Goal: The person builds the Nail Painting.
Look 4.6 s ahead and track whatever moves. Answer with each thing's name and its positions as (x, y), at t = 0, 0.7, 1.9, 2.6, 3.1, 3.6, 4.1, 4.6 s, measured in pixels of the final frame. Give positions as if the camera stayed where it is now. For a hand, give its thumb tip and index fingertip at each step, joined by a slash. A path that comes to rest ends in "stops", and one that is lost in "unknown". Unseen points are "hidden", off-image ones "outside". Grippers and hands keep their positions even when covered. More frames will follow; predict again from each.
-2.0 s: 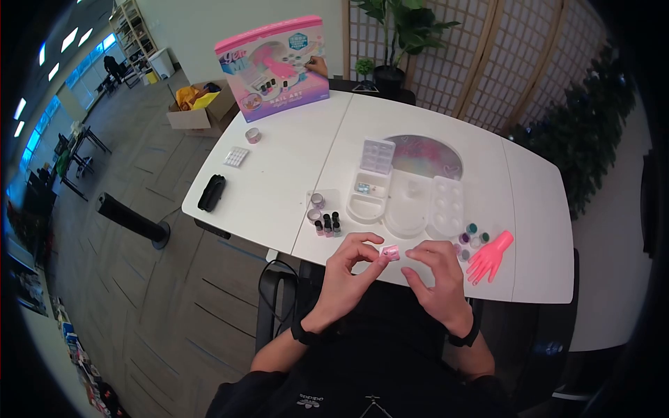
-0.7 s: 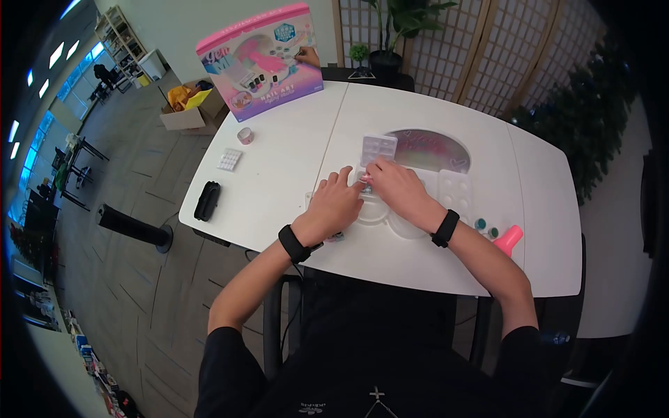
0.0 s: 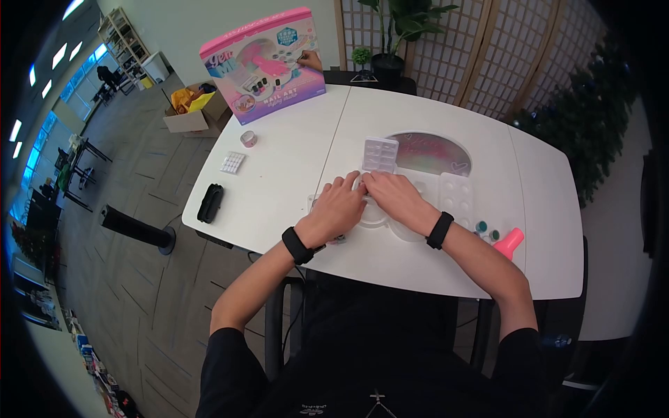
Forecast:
white nail sticker strip: (315, 224) (315, 224) (315, 224) (314, 223) (313, 221) (378, 270) (383, 273) (394, 272)
left hand: (360, 204)/(363, 188) (359, 203)/(364, 188) (306, 206)/(313, 198) (312, 234)/(318, 226) (314, 235)/(306, 232) (384, 283)/(368, 281) (388, 292)/(375, 283) (388, 288)/(390, 277)
right hand: (373, 190)/(372, 183) (372, 187)/(371, 182) (370, 185)/(374, 184) (403, 257)/(404, 247) (407, 276)/(404, 265) (396, 281)/(391, 271) (392, 279)/(387, 279) (394, 280)/(397, 279)

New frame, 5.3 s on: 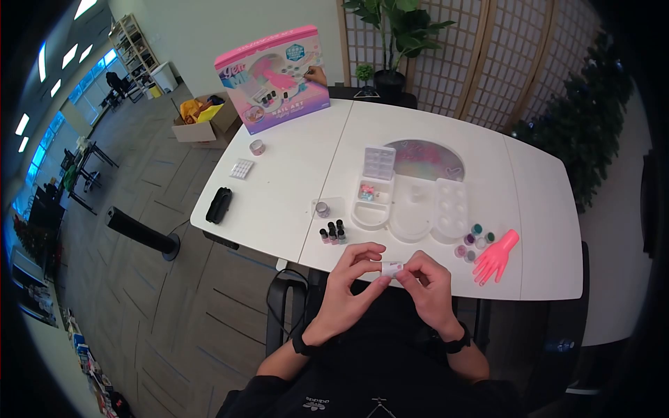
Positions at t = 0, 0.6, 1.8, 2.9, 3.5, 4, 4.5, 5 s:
white nail sticker strip: (392, 270) (392, 273) (393, 267) (390, 263) (397, 269) (389, 266) (397, 235) (383, 189)
left hand: (389, 281)/(388, 267) (388, 283)/(386, 280) (386, 279)/(385, 274) (386, 273)/(382, 270) (393, 280)/(388, 277) (387, 271)/(385, 266) (384, 264)/(384, 245) (398, 281)/(398, 252)
right hand: (395, 272)/(398, 275) (397, 282)/(393, 272) (397, 277)/(394, 273) (395, 270)/(394, 270) (401, 264)/(404, 273) (394, 276)/(392, 261) (398, 243)/(398, 231) (386, 194)/(389, 185)

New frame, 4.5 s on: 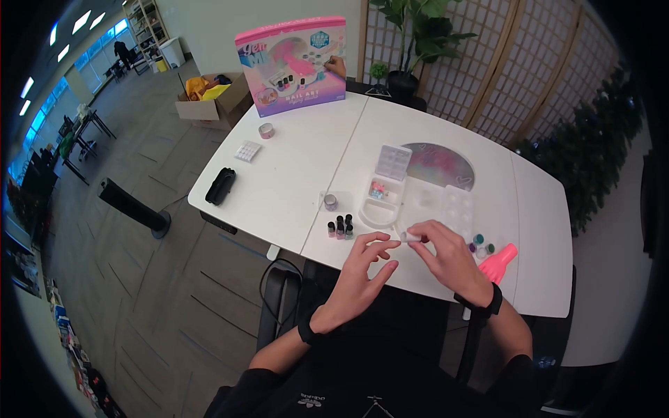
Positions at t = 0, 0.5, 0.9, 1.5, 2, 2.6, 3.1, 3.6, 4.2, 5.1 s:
white nail sticker strip: (411, 237) (396, 189) (389, 195) hidden hidden (395, 196) stops
purple nail sticker strip: (330, 202) (330, 202) (330, 202) (330, 202) (330, 202) (349, 201) (401, 259) (405, 269) stops
left hand: (396, 265)/(398, 246) (404, 283)/(406, 254) (403, 283)/(405, 254) (387, 273)/(393, 244) (322, 205)/(327, 199) (344, 213)/(342, 207) (390, 275)/(394, 267) (401, 281)/(407, 268) (402, 281)/(400, 278) (404, 282)/(404, 279)
right hand: (412, 245)/(413, 233) (399, 194)/(402, 186) (393, 198)/(395, 192) (394, 192)/(394, 193) (395, 189)/(396, 189) (410, 219)/(408, 216) (410, 269)/(402, 265) (406, 274)/(410, 278) (413, 277)/(407, 275) (411, 275)/(410, 280)

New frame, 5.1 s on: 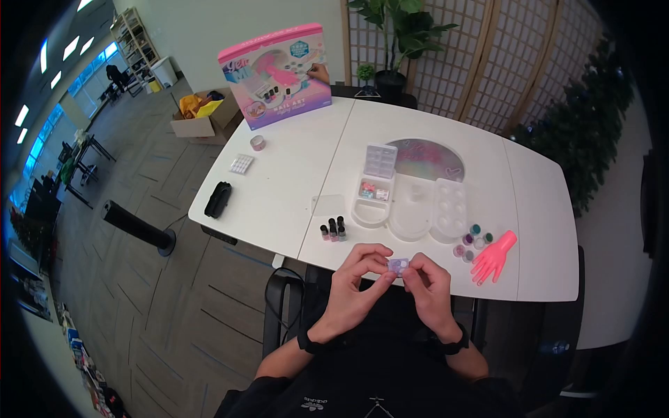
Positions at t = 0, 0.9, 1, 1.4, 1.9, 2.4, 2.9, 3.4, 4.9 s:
purple nail sticker strip: (398, 266) (398, 268) (398, 269) (399, 272) (393, 267) (386, 262) (396, 259) (396, 256) (393, 181)
left hand: (393, 277)/(393, 274) (398, 285)/(390, 277) (398, 286)/(390, 277) (398, 289)/(390, 285) (386, 272)/(383, 268) (377, 253)/(386, 264) (388, 268)/(394, 263) (387, 263)/(390, 263) (367, 197)/(377, 195)
right hand: (400, 270)/(400, 275) (407, 265)/(401, 274) (407, 265)/(402, 275) (408, 266)/(405, 278) (404, 270)/(397, 269) (392, 272)/(395, 261) (396, 268)/(403, 260) (397, 266)/(405, 258) (398, 185)/(401, 177)

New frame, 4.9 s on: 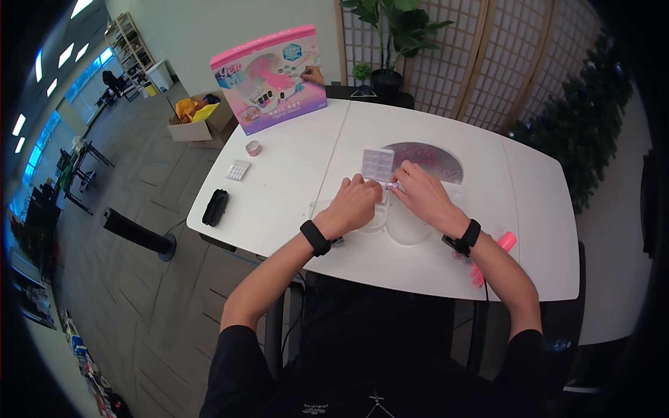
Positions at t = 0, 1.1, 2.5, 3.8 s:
purple nail sticker strip: (390, 186) hidden (372, 196) (372, 196)
left hand: (364, 202)/(374, 200) (368, 205)/(377, 201) (355, 202)/(361, 171) (343, 209)/(346, 200)
right hand: (395, 190)/(398, 182) (385, 195)/(387, 193) (394, 195)/(397, 183) (381, 210)/(384, 196)

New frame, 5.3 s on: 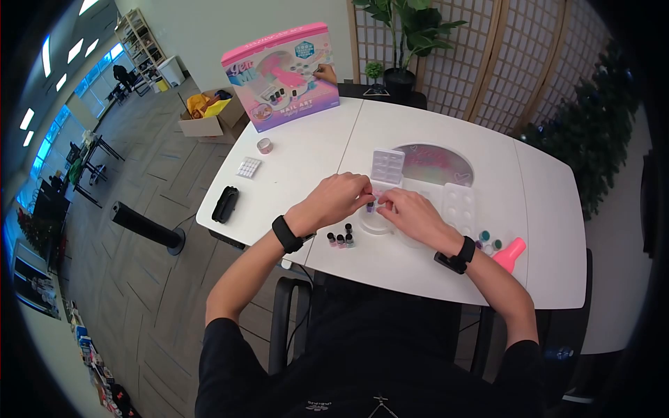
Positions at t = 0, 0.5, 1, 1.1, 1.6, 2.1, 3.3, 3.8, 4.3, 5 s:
light pink nail polish bottle: (332, 239) (332, 239) (332, 239) (332, 239) (344, 247) (357, 256) (407, 244) (410, 242) (400, 254) (387, 255)
dark pink nail polish bottle: (341, 240) (341, 240) (341, 240) (341, 240) (337, 240) (363, 247) (380, 236) (385, 224) (385, 213) (377, 215)
left hand: (370, 198)/(364, 194) (371, 208)/(363, 202) (341, 236)/(340, 226) (339, 247)/(339, 234) (337, 245)/(336, 237) (358, 248)/(355, 239) (380, 232)/(369, 232) (388, 220)/(380, 210) (386, 217)/(386, 205) (363, 221)/(363, 201)
right hand: (380, 210)/(384, 205) (386, 220)/(389, 215) (407, 259)/(407, 249) (410, 268)/(411, 257) (411, 281)/(410, 271) (386, 287)/(394, 266) (412, 253)/(405, 245) (417, 250)/(403, 245) (399, 262)/(403, 251) (388, 264)/(393, 248)

